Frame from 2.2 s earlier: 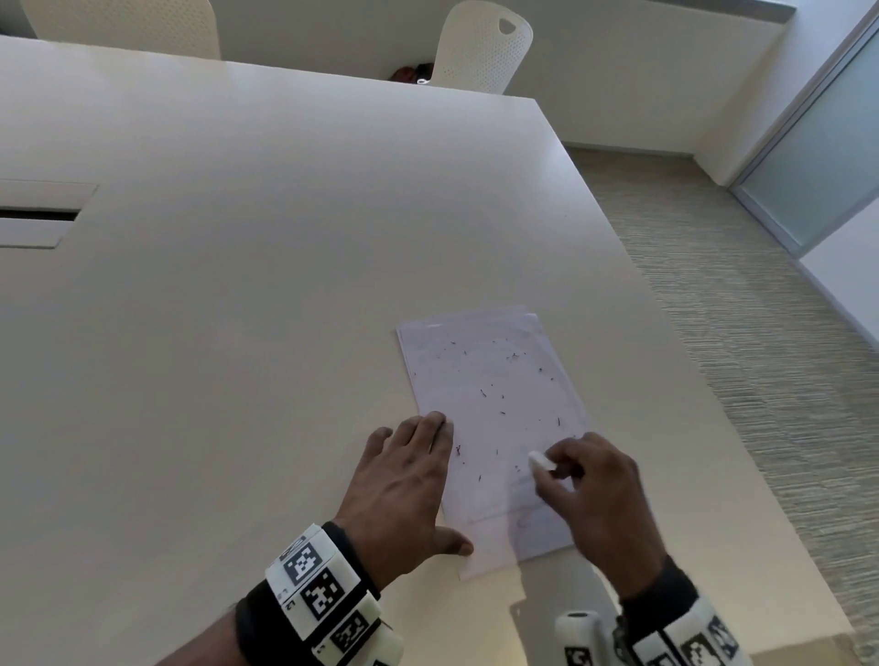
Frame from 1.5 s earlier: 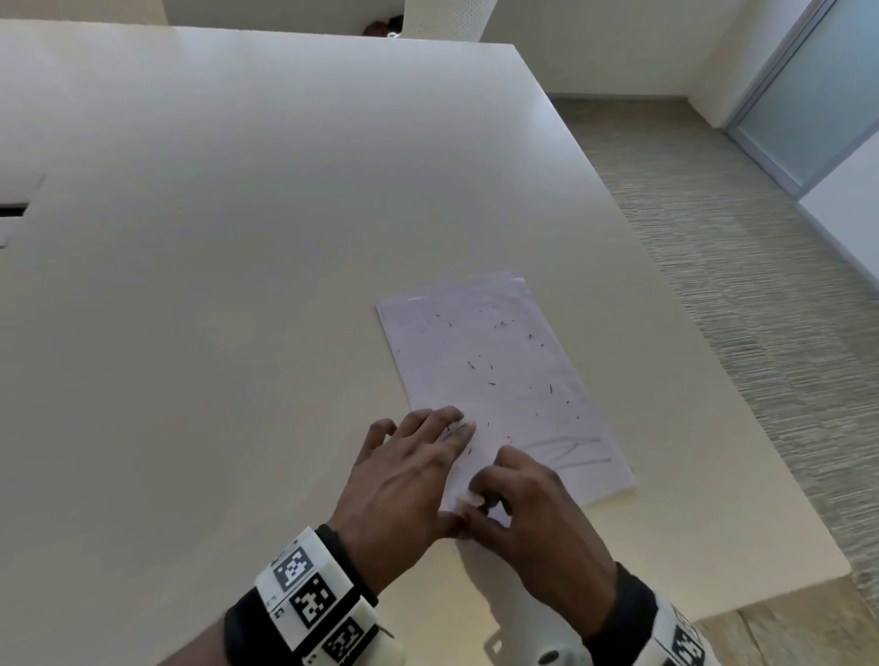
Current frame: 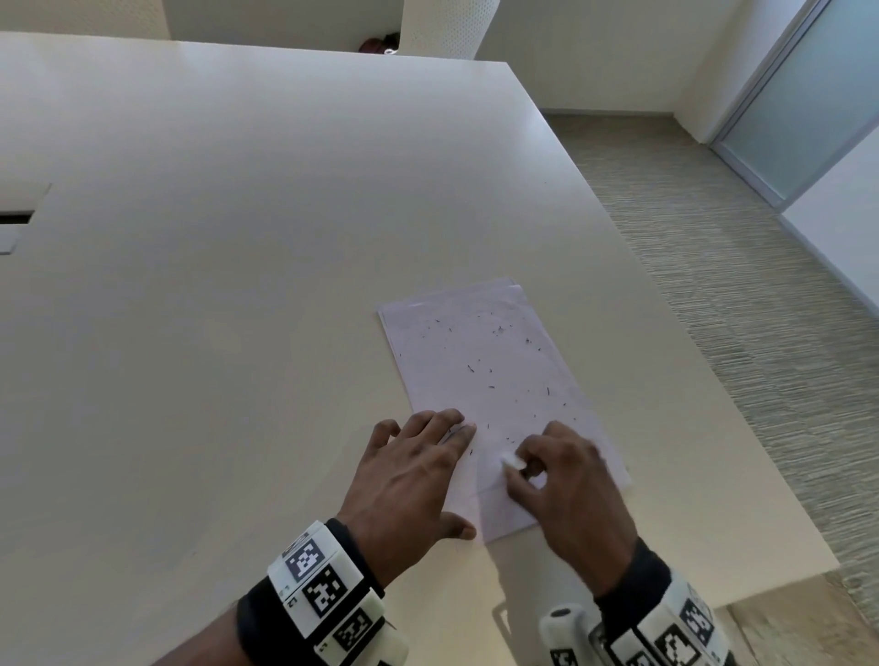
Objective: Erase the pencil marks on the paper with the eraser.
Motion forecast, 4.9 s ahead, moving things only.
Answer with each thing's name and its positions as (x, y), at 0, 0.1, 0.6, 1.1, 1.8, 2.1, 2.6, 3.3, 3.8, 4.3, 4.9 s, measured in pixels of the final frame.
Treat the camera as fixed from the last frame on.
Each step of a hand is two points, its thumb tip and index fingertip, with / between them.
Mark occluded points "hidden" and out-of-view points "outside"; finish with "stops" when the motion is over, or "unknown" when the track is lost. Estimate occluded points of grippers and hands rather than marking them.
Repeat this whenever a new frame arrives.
small white eraser: (512, 461) (484, 498) (512, 469) (469, 494) (501, 455) (506, 454) (532, 442) (549, 445) (564, 442) (567, 435) (559, 453)
right hand: (495, 473)/(512, 484) (472, 499)/(491, 507) (494, 478)/(511, 490) (455, 498)/(465, 489) (500, 460)/(518, 472) (500, 465)/(517, 475) (530, 448)/(551, 463) (543, 451)/(568, 470) (561, 447)/(585, 466) (553, 440)/(575, 458) (555, 457)/(580, 476)

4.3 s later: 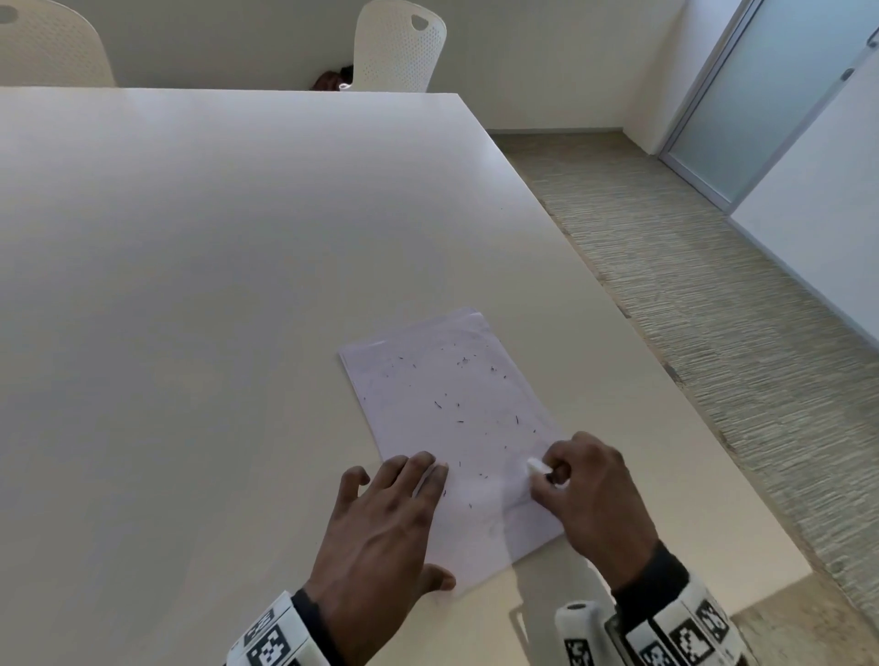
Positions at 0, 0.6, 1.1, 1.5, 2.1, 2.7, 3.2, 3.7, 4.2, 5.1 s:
small white eraser: (538, 467) (533, 487) (576, 456) (523, 502) (513, 501) (512, 502) (505, 506) (524, 503) (494, 534) (579, 477)
left hand: (470, 559)/(450, 442) (469, 566)/(450, 447) (472, 558)/(452, 442) (494, 543)/(509, 447) stops
right hand: (525, 474)/(548, 491) (529, 492)/(555, 510) (563, 463)/(581, 477) (515, 514)/(526, 520) (506, 511)/(526, 523) (493, 522)/(518, 532) (492, 521)/(513, 530) (511, 516)/(533, 531) (484, 546)/(503, 553) (562, 485)/(584, 504)

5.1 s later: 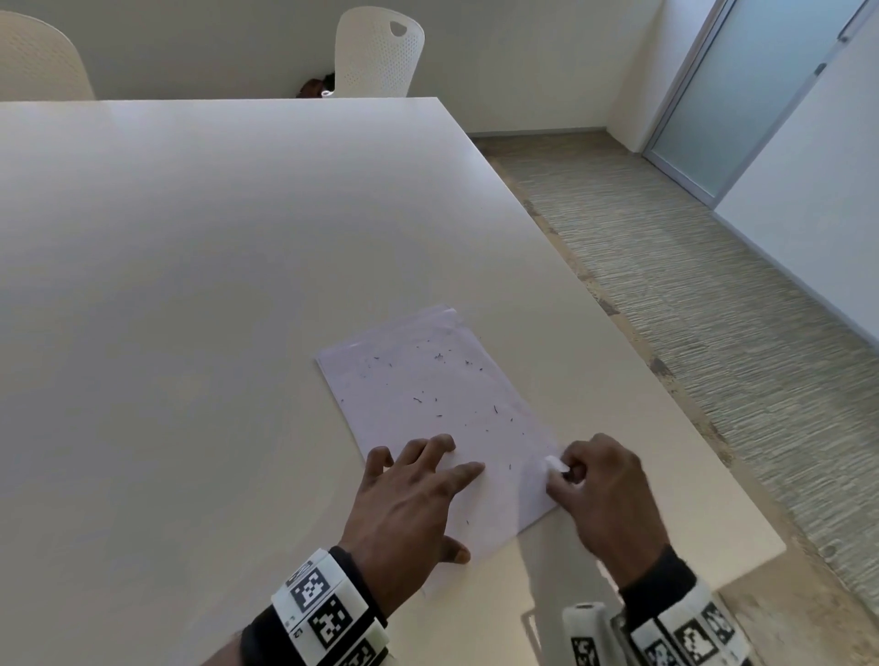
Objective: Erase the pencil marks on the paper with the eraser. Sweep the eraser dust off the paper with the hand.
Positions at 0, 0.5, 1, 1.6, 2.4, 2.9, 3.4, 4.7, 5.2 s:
small white eraser: (556, 466) (538, 476) (526, 498) (478, 531) (573, 405) (493, 278) (466, 280) stops
left hand: (476, 538)/(486, 441) (476, 536)/(486, 441) (477, 535)/(486, 438) (483, 534)/(487, 438) (463, 512)/(443, 511) (409, 541)/(392, 488) unknown
right hand: (541, 474)/(562, 491) (531, 484)/(550, 500) (520, 505)/(540, 519) (473, 543)/(494, 552) (565, 407)/(568, 395) (489, 280)/(500, 277) (463, 277)/(484, 274) (535, 427)/(523, 402) (527, 449)/(522, 411)

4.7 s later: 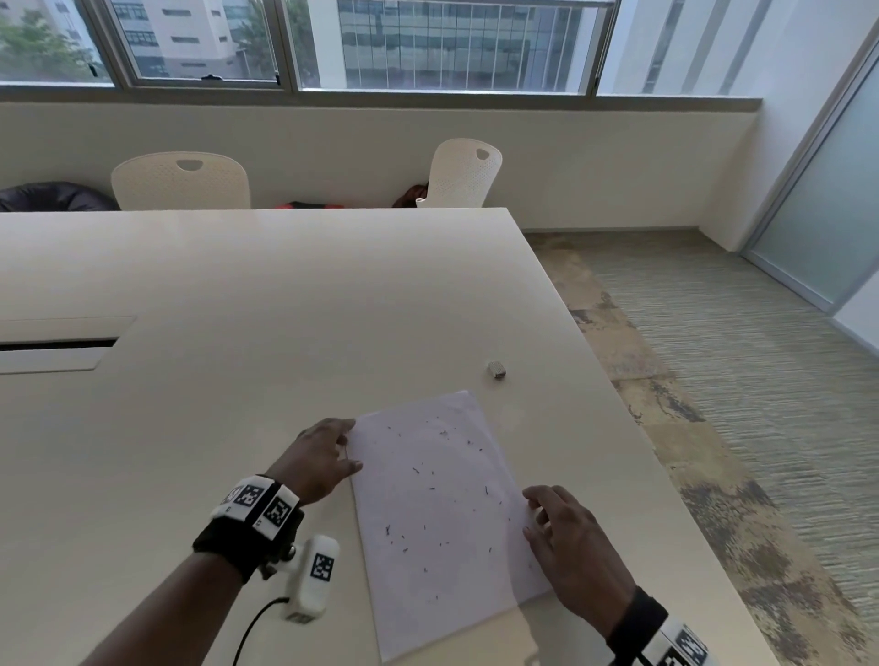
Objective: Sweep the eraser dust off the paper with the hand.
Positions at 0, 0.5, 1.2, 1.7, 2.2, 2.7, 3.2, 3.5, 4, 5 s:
dark eraser dust: (434, 497) (434, 497) (455, 445) (432, 492) (432, 495) (423, 520) (425, 512) (448, 504) (467, 493) (458, 492)
left hand: (358, 465)/(351, 423) (361, 460)/(354, 414) (361, 491)/(356, 410) (374, 499)/(358, 404) stops
right hand: (527, 524)/(520, 496) (516, 545)/(517, 505) (345, 477)/(349, 435) (378, 459)/(397, 419) (397, 446)/(418, 408) (408, 438)/(441, 404) (445, 442)/(487, 414) (399, 466)/(414, 425) (375, 462)/(386, 418) (419, 493)/(429, 446)

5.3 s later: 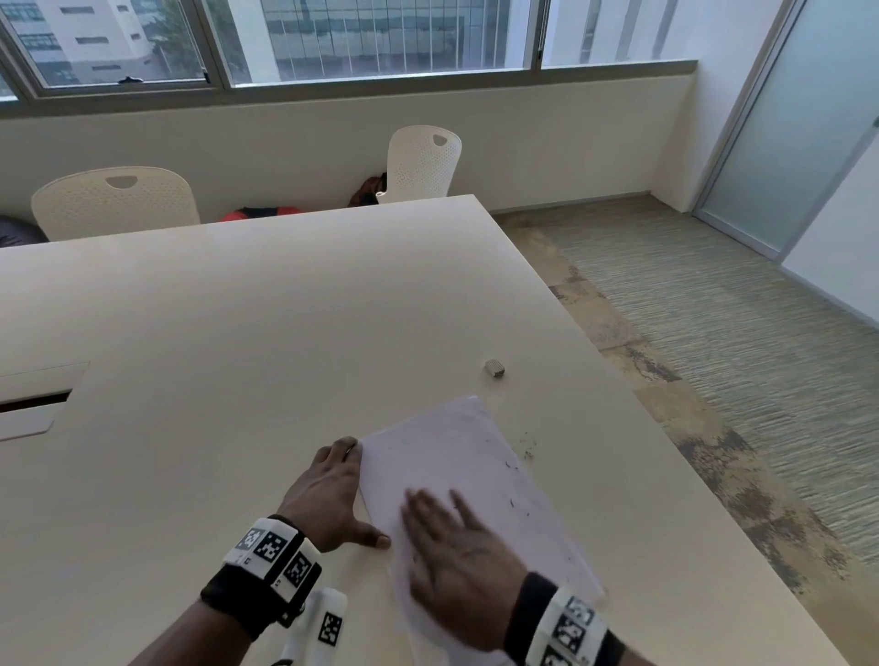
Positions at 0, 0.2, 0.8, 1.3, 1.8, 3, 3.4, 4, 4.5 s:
dark eraser dust: (515, 481) (486, 511) (464, 548) (454, 564) (547, 464) (546, 479) (549, 476) stops
right hand: (407, 564)/(405, 496) (476, 535)/(482, 483) (501, 478)/(522, 435) (506, 508)/(521, 468) (493, 552)/(507, 503) outside/(454, 597) (554, 612)/(538, 540) (574, 622)/(549, 548) (524, 590)/(504, 520)

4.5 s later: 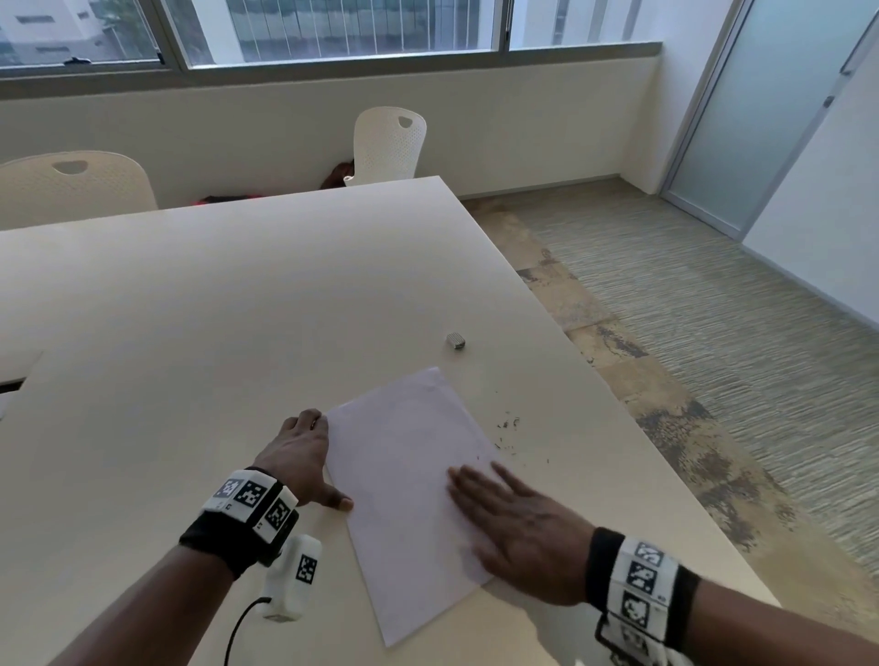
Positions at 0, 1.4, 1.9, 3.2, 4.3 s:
white sheet of paper: (426, 489) (422, 489) (406, 497) (391, 513) (400, 514)
left hand: (359, 498)/(327, 412) (358, 507)/(322, 456) (365, 556)/(322, 500) (421, 622)/(396, 510) (435, 609)/(407, 515)
right hand: (474, 537)/(457, 477) (508, 513)/(510, 475) (483, 541)/(480, 498) (581, 504)/(539, 458) (497, 441)/(463, 414)

